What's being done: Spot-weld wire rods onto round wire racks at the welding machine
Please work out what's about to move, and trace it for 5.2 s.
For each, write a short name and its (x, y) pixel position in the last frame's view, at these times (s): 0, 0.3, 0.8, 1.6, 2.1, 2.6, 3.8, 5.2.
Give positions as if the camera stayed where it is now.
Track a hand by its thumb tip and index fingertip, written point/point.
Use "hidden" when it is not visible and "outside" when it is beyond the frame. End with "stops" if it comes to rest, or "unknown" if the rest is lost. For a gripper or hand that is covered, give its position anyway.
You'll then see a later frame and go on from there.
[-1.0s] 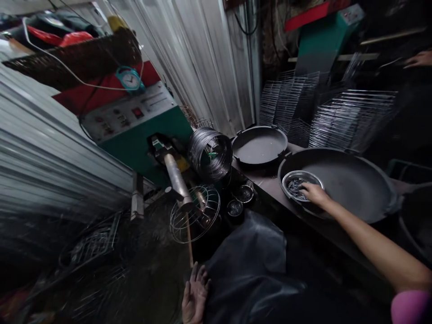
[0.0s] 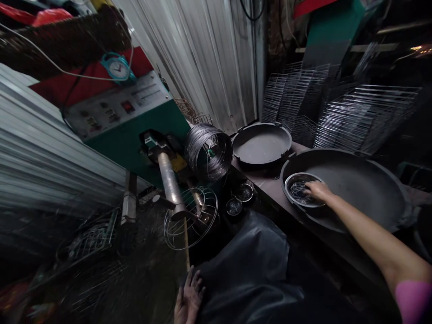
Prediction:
bunch of short wire rods: hidden hidden hidden hidden (298, 197) (250, 274) stops
right hand: (305, 191)/(305, 190) (309, 185)/(298, 183) (304, 188)/(303, 187) unknown

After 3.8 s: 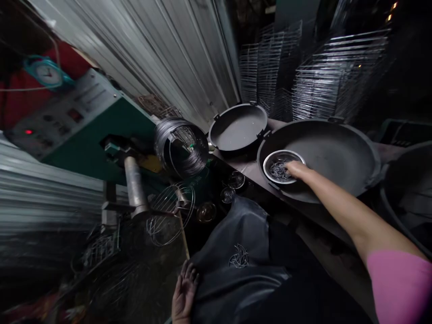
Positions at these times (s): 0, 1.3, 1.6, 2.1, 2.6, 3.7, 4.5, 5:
small handful of short wire rods: hidden (290, 160) (257, 195) (233, 250) (233, 251) (241, 239) (244, 233) (243, 235)
left hand: (181, 276)/(182, 261) (180, 273)/(183, 257) (179, 271)/(184, 256) (177, 273)/(182, 258) (176, 273)/(182, 258) (177, 268)/(183, 255) (151, 210)/(154, 213) (153, 215)/(149, 222)
right hand: (287, 172)/(285, 172) (286, 158)/(288, 160) (254, 196)/(257, 198) (246, 258)/(231, 250) (236, 255)/(234, 249) (241, 237)/(243, 240) (248, 236)/(246, 241) (243, 237)/(246, 238)

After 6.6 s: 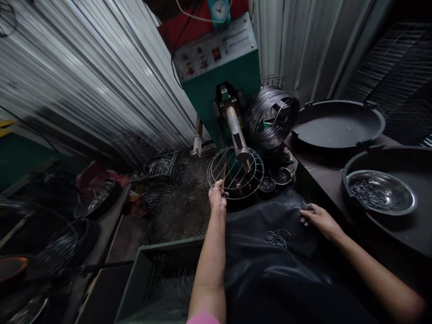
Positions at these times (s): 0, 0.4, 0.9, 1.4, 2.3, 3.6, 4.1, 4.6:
small handful of short wire rods: (304, 208) (286, 195) (255, 182) (260, 175) (253, 179) (288, 203) (278, 193) (281, 205)
left hand: (222, 180)/(218, 186) (223, 177)/(218, 184) (222, 173)/(217, 180) (223, 173)/(220, 181) (222, 169)/(217, 176) (221, 172)/(221, 182) (220, 172)/(216, 179) (217, 176)/(213, 181)
right hand: (299, 211)/(301, 212) (285, 192)/(285, 190) (252, 183)/(252, 184) (262, 174)/(261, 173) (251, 179)/(251, 180) (288, 205)/(287, 202) (275, 191)/(277, 194) (281, 207)/(282, 205)

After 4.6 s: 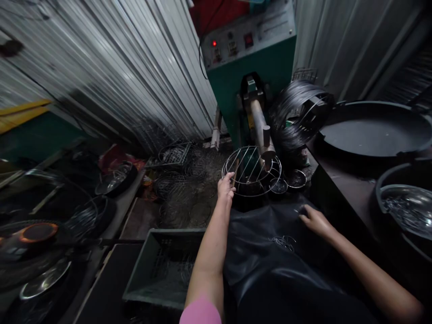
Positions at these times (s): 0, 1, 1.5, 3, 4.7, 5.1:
small handful of short wire rods: (299, 212) (273, 184) (272, 182) (310, 214) (272, 178) (273, 178)
left hand: (234, 173)/(230, 178) (238, 169)/(231, 173) (238, 168)/(231, 174) (238, 162)/(234, 167) (237, 167)/(235, 174) (237, 168)/(234, 175)
right hand: (300, 214)/(301, 213) (271, 184)/(269, 181) (271, 182)/(270, 183) (310, 217)/(306, 213) (271, 177)/(270, 179) (271, 177)/(270, 179)

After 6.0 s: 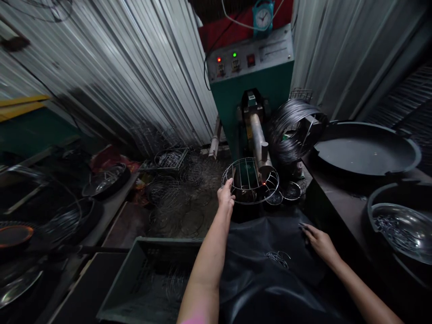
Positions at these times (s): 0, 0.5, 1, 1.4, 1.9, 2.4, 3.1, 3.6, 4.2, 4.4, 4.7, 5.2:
small handful of short wire rods: (303, 228) (271, 196) (266, 197) (267, 194) (266, 193) (266, 191) (267, 190) (267, 189) (298, 216) (296, 227) (295, 227) (262, 199)
left hand: (232, 178)/(229, 185) (232, 179)/(228, 184) (232, 181)/(226, 185) (233, 181)/(227, 185) (233, 181)/(226, 185) (233, 180)/(227, 186) (232, 180)/(227, 186) (233, 179)/(226, 186) (227, 173)/(224, 179) (231, 172)/(226, 177) (228, 181)/(223, 186) (226, 183)/(221, 186)
right hand: (303, 228)/(300, 226) (272, 195)/(269, 193) (264, 193)/(263, 194) (265, 193)/(263, 194) (265, 192)/(263, 193) (266, 190)/(263, 191) (265, 189)/(263, 190) (265, 188)/(264, 190) (296, 214)/(291, 212) (298, 230)/(293, 228) (295, 227)/(291, 226) (260, 198)/(258, 197)

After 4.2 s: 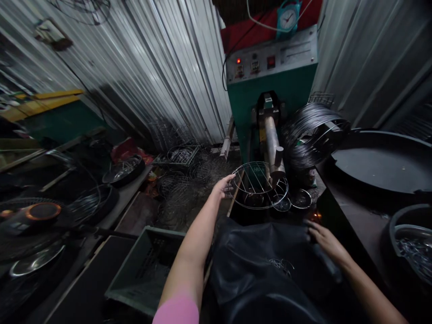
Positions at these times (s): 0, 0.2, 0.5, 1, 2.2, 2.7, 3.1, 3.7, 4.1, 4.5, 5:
small handful of short wire rods: (308, 227) (305, 238) (304, 237) (271, 204) (276, 196) (276, 194) (304, 216) (277, 201) (276, 200) (276, 196) (276, 194)
left hand: (236, 175)/(233, 180) (241, 174)/(235, 179) (237, 182)/(232, 187) (235, 185)/(230, 187) (243, 179)/(237, 182) (244, 179)/(239, 183) (245, 179)/(239, 184) (243, 180)/(238, 184) (247, 179)/(242, 181) stops
right hand: (306, 225)/(301, 222) (307, 242)/(301, 238) (304, 238)/(299, 236) (270, 203)/(267, 202) (275, 196)/(272, 196) (274, 192)/(272, 194) (303, 215)/(299, 212) (277, 201)/(273, 200) (275, 198)/(272, 197) (276, 195)/(272, 195) (276, 192)/(273, 193)

